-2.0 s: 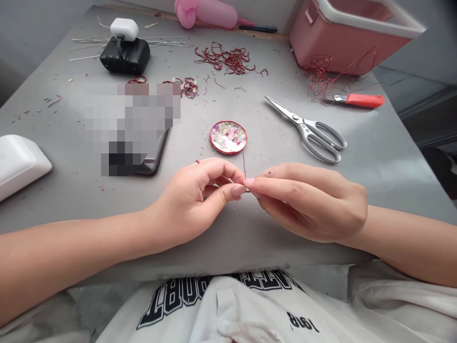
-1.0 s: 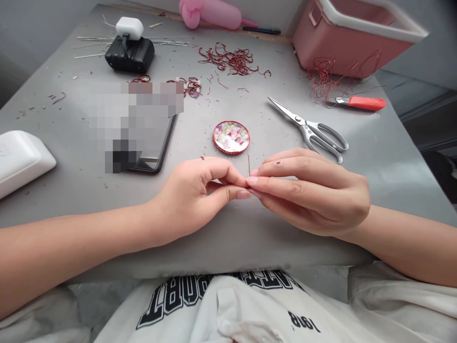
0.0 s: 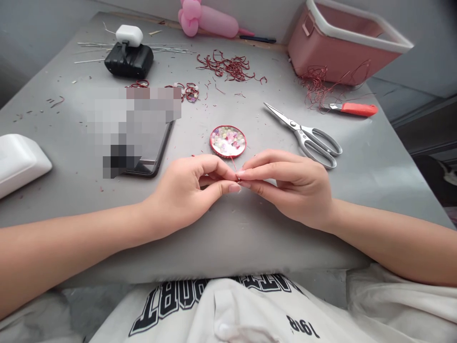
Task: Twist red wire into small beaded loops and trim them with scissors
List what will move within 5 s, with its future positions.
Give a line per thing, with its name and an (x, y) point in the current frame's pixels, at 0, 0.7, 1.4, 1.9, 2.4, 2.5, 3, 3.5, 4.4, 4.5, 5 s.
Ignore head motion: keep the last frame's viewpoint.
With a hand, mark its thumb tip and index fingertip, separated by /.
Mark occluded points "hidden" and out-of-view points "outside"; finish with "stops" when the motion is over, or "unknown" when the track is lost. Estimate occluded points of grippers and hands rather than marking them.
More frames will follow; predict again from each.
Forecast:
small red wire loop: (238, 179) (239, 176) (238, 180) (234, 166) (240, 173) (240, 176) (238, 175) (240, 177) (239, 177) (240, 181) (240, 192)
left hand: (237, 186)/(236, 188) (237, 180)/(235, 184) (229, 182)/(231, 189) (232, 167)/(228, 168) (235, 179)/(232, 181) (233, 180)/(232, 183) (230, 178)/(231, 185) (234, 179)/(234, 183) (236, 177)/(234, 180) (239, 181)/(235, 184) (234, 191)/(233, 196)
right hand: (247, 180)/(235, 185) (248, 177)/(235, 183) (239, 180)/(237, 187) (246, 170)/(244, 177) (246, 176)/(244, 185) (246, 178)/(246, 186) (239, 178)/(247, 186) (240, 177)/(248, 186) (251, 179)/(248, 181) (249, 184)/(249, 190) (247, 188)/(244, 199)

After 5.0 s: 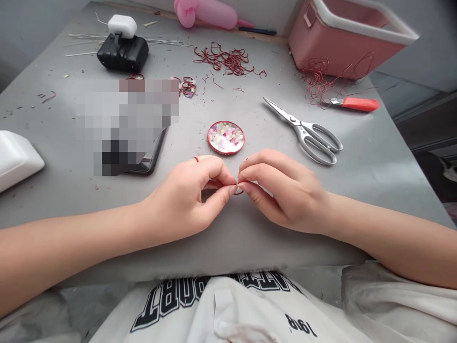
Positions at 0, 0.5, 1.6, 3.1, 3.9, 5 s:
right hand: (245, 186)/(242, 197) (235, 178)/(243, 195) (251, 188)/(243, 195) (237, 183)/(241, 198) (247, 183)/(243, 193) (243, 188)/(243, 201)

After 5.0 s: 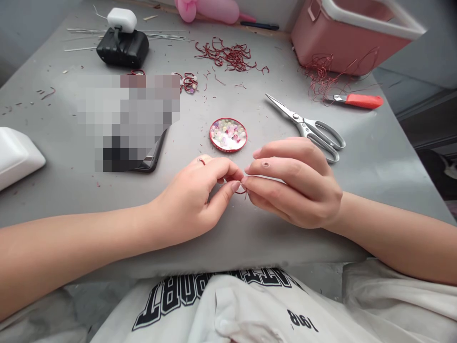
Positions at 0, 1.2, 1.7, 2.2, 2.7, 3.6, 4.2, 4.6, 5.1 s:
small red wire loop: (241, 189) (249, 191) (244, 183) (244, 183) (241, 177) (242, 178) (242, 183) (238, 176) (241, 183)
left hand: (233, 183)/(240, 188) (233, 185)/(244, 193) (233, 179)/(236, 186) (229, 175)/(234, 186) (235, 171)/(233, 178) (231, 174)/(233, 183) (228, 175)/(234, 184) (231, 173)/(235, 179) (234, 181)/(233, 195)
right hand: (246, 185)/(247, 198) (248, 184)/(257, 191) (248, 183)/(250, 188) (242, 181)/(247, 196) (246, 173)/(249, 171) (247, 181)/(242, 189) (240, 180)/(246, 194) (243, 178)/(242, 181) (249, 177)/(246, 185)

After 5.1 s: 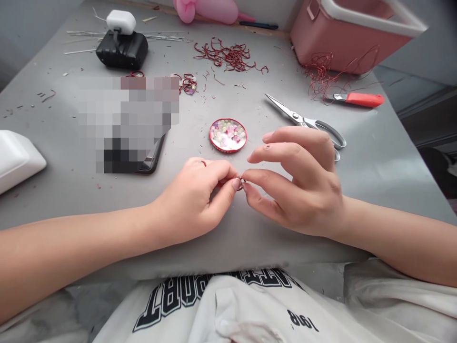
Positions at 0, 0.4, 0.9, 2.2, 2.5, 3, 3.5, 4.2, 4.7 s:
small red wire loop: (241, 184) (239, 191) (242, 193) (244, 194) (243, 194) (248, 191) (242, 178) (243, 180) (241, 178)
left hand: (234, 181)/(233, 195) (238, 184)/(228, 206) (236, 190)/(232, 206) (237, 189)/(232, 205) (233, 191)/(231, 203) (232, 187)/(235, 197) (237, 177)/(234, 189) (233, 178)/(233, 190) (228, 174)/(227, 185)
right hand: (249, 178)/(246, 186) (253, 203)/(249, 217) (250, 184)/(255, 200) (249, 187)/(251, 196) (241, 188)/(250, 196) (245, 176)/(261, 196) (250, 173)/(241, 176) (254, 171)/(246, 183) (234, 174)/(239, 186)

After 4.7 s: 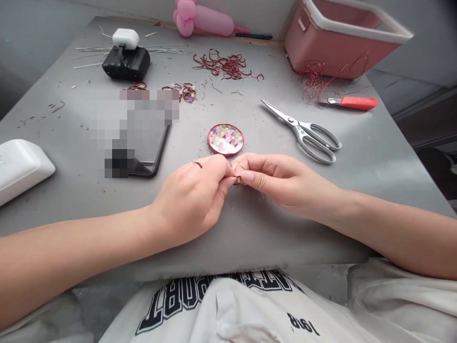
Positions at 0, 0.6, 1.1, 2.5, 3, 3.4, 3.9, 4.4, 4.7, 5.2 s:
small red wire loop: (238, 180) (233, 181) (234, 179) (238, 193) (243, 193) (245, 197) (244, 193) (243, 188) (246, 188) (248, 188)
left hand: (226, 177)/(225, 187) (224, 177)/(223, 186) (225, 177)/(226, 186) (228, 186)/(225, 202) (230, 190)/(233, 200) (234, 195)/(234, 205) (230, 189)/(231, 199) (237, 191)/(237, 200) (239, 189)/(236, 198) (240, 193)/(236, 200)
right hand: (231, 177)/(237, 188) (239, 183)/(236, 187) (241, 177)/(238, 183) (242, 192)/(243, 204) (248, 180)/(247, 199) (248, 182)/(252, 202) (237, 186)/(247, 198) (242, 184)/(250, 195) (244, 174)/(246, 195) (237, 179)/(238, 181)

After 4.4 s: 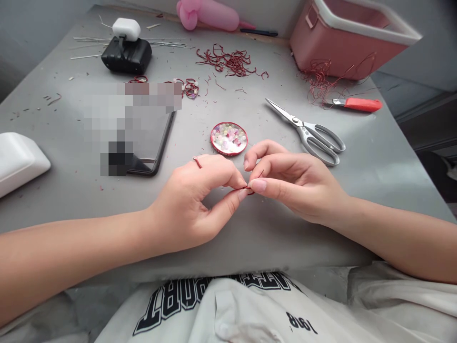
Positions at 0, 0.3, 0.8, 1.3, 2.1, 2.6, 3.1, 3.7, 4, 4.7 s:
left hand: (242, 192)/(243, 201) (243, 190)/(241, 199) (244, 194)/(240, 202) (242, 188)/(238, 193) (238, 188)/(236, 199) (237, 191)/(237, 202) (234, 184)/(234, 191) (238, 186)/(231, 193) (239, 187)/(243, 184) (242, 188)/(245, 188)
right hand: (248, 185)/(255, 197) (250, 175)/(251, 196) (242, 179)/(243, 182) (253, 180)/(243, 182) (252, 190)/(257, 208) (252, 187)/(253, 199) (247, 185)/(248, 199) (256, 172)/(257, 188) (253, 175)/(253, 187) (256, 181)/(250, 192)

